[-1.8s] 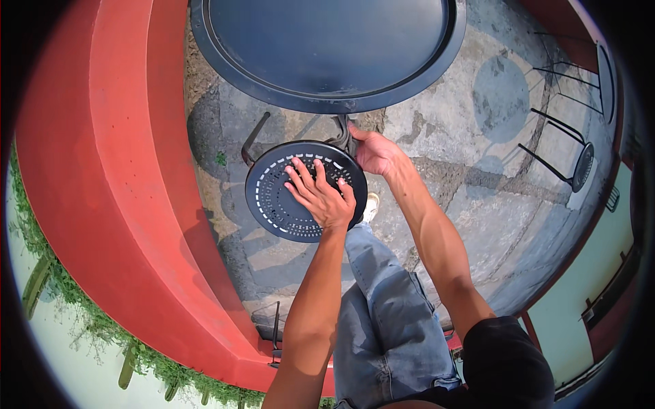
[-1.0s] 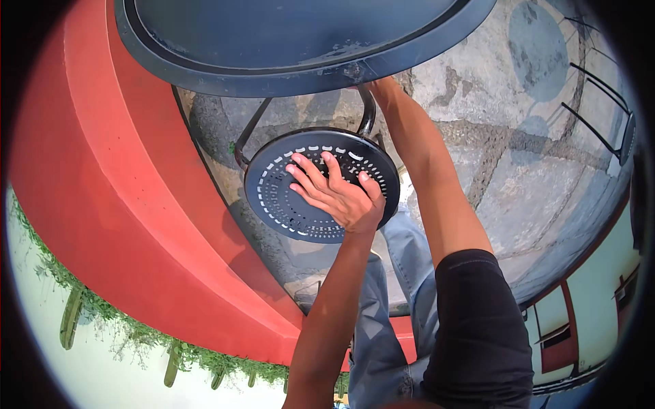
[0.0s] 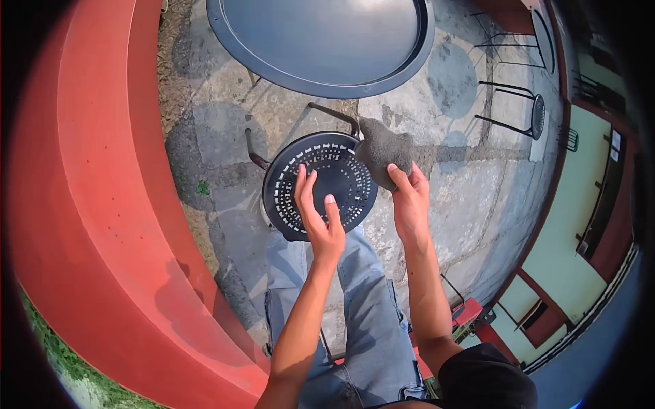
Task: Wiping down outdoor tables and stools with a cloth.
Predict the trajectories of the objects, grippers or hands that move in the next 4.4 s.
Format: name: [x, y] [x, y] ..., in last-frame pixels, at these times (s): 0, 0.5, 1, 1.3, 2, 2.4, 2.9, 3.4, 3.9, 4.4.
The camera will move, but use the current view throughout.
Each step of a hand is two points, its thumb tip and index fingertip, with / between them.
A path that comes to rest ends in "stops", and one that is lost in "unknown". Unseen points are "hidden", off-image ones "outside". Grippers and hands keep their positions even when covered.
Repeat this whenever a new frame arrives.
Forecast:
grey cloth: [385, 151] [257, 201] [264, 159] [278, 147] [262, 154] [266, 146] [269, 134] [255, 177] [232, 218] [309, 242]
left hand: [328, 194]/[313, 170] [219, 211]/[247, 193] [230, 162]/[254, 156] [272, 158]/[281, 144] [277, 148]/[279, 158] [276, 142]/[280, 140] [271, 130]/[276, 129] [258, 173]/[263, 171] [246, 231]/[232, 221] [300, 248]/[299, 236]
right hand: [390, 164]/[385, 151] [281, 208]/[274, 184] [281, 127]/[279, 111] [304, 130]/[300, 113] [292, 142]/[285, 125] [295, 139]/[287, 122] [299, 139]/[288, 126] [300, 139]/[292, 133] [292, 127]/[289, 124] [292, 114]/[291, 111]

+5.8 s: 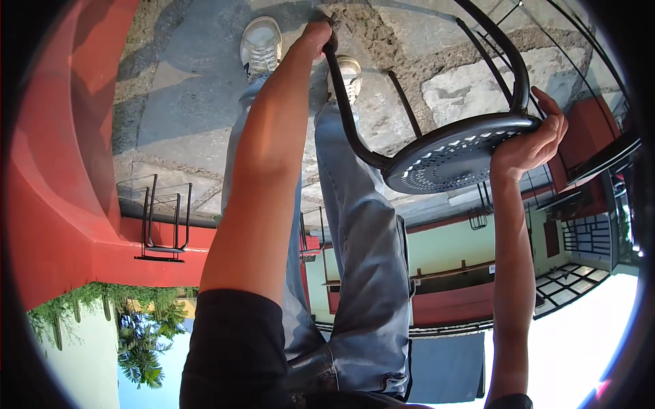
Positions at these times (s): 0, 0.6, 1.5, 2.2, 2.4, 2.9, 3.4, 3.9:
grey cloth: [329, 39] [328, 133] [432, 151] [450, 125] [439, 111] [437, 46] [395, 165] [323, 324]
left hand: [325, 26]/[327, 31] [335, 120]/[335, 120] [431, 156]/[432, 148] [451, 120]/[453, 124] [432, 103]/[448, 111] [436, 41]/[439, 45] [388, 165]/[397, 160] [320, 327]/[316, 321]
right hand: [557, 116]/[535, 84] [539, 95]/[523, 76] [568, 56]/[562, 53] [582, 60]/[580, 57] [578, 53]/[578, 55] unknown

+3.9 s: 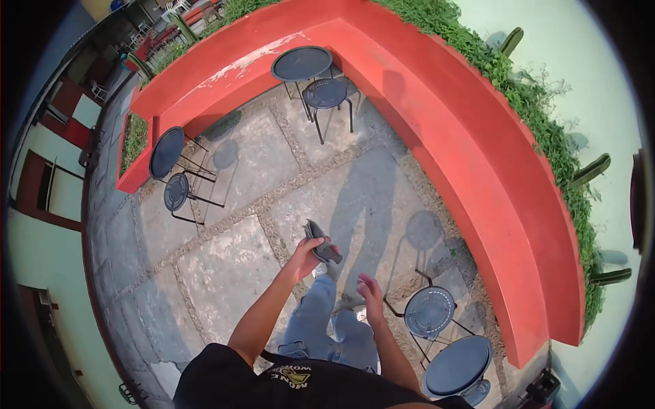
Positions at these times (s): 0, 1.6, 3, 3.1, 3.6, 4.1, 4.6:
grey cloth: [321, 243] [277, 64] [331, 99] [330, 100] [335, 98] [336, 100] [355, 99]
left hand: [320, 238]/[323, 236] [264, 64]/[262, 59] [305, 96]/[300, 102] [306, 97]/[302, 103] [306, 101]/[304, 109] [303, 98]/[300, 106] [303, 99]/[298, 106]
right hand: [361, 284]/[362, 274] [291, 58]/[287, 60] [324, 101]/[328, 95] [325, 103]/[328, 97] [334, 103]/[333, 97] [336, 104]/[336, 99] [356, 101]/[357, 98]

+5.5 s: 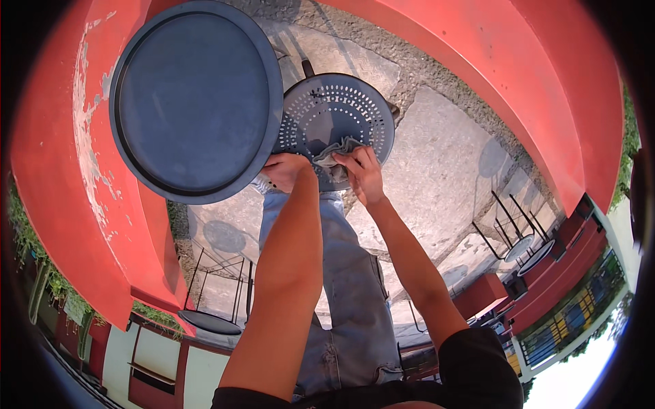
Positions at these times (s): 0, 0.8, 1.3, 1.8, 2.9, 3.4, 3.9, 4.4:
grey cloth: [337, 158] [344, 168] [379, 167] [364, 173] [347, 79] [349, 75] [359, 188] [364, 143]
black perforated metal stool: [334, 131] [324, 127] [357, 151] [349, 152] [361, 146] [357, 148] [356, 149] [352, 152]
left hand: [261, 158]/[265, 164] [265, 141]/[269, 132] [317, 183]/[312, 171] [310, 185]/[307, 174] [328, 175]/[322, 170] [324, 176]/[319, 171] [323, 180]/[317, 175] [319, 182]/[314, 175]
right hand: [351, 160]/[341, 150] [360, 177]/[354, 170] [377, 172]/[376, 165] [367, 180]/[362, 176] [355, 78]/[352, 70] [350, 68]/[342, 61] [371, 201]/[356, 204] [367, 152]/[359, 135]

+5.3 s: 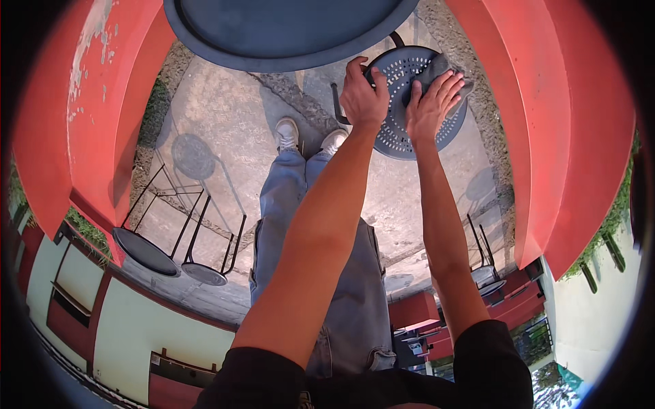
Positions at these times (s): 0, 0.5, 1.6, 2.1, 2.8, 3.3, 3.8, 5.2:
grey cloth: [438, 78] [446, 95] [464, 107] [438, 94] [407, 78] [448, 56] [398, 41] [476, 68]
black perforated metal stool: [412, 102] [404, 102] [403, 110] [401, 110] [406, 112] [406, 113] [410, 109] [400, 113]
left hand: [375, 70]/[363, 59] [366, 67]/[351, 67] [361, 77]/[349, 79] [353, 80]/[341, 82] [371, 72]/[347, 85] [359, 88]/[350, 90] [362, 84]/[354, 86] [357, 76]/[349, 89]
right hand: [418, 79]/[451, 70] [425, 98]/[450, 89] [476, 120]/[462, 111] [439, 88]/[437, 85] [406, 76]/[403, 73] [456, 49]/[443, 50] [402, 33]/[387, 40] [486, 72]/[478, 68]

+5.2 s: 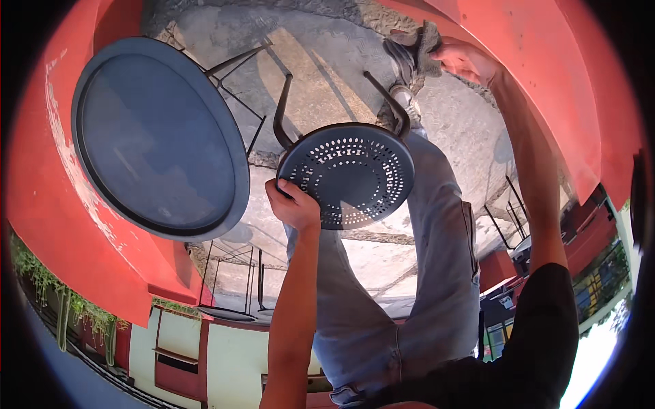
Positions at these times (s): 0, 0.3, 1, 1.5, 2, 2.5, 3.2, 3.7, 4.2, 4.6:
grey cloth: [417, 53] [470, 171] [366, 202] [348, 181] [342, 135] [384, 168] [413, 230] [412, 236] [379, 216] [342, 204]
black perforated metal stool: [346, 176] [334, 162] [361, 189] [363, 186] [380, 185] [375, 187] [336, 176] [337, 160] [311, 154] [350, 179]
left hand: [279, 178]/[285, 183] [272, 166]/[276, 164] [392, 160]/[381, 136] [385, 162]/[384, 141] [393, 172]/[383, 143] [394, 170]/[384, 144] [362, 141]/[337, 129] [324, 124]/[307, 125] [299, 124]/[255, 101] [378, 159]/[368, 131]
right hand: [431, 52]/[420, 48] [484, 184]/[469, 167] [371, 206]/[367, 194] [354, 169]/[358, 174] [348, 125]/[348, 128] [390, 165]/[379, 161] [418, 235]/[409, 219] [422, 238]/[418, 222] [385, 223]/[381, 218] [353, 198]/[342, 186]

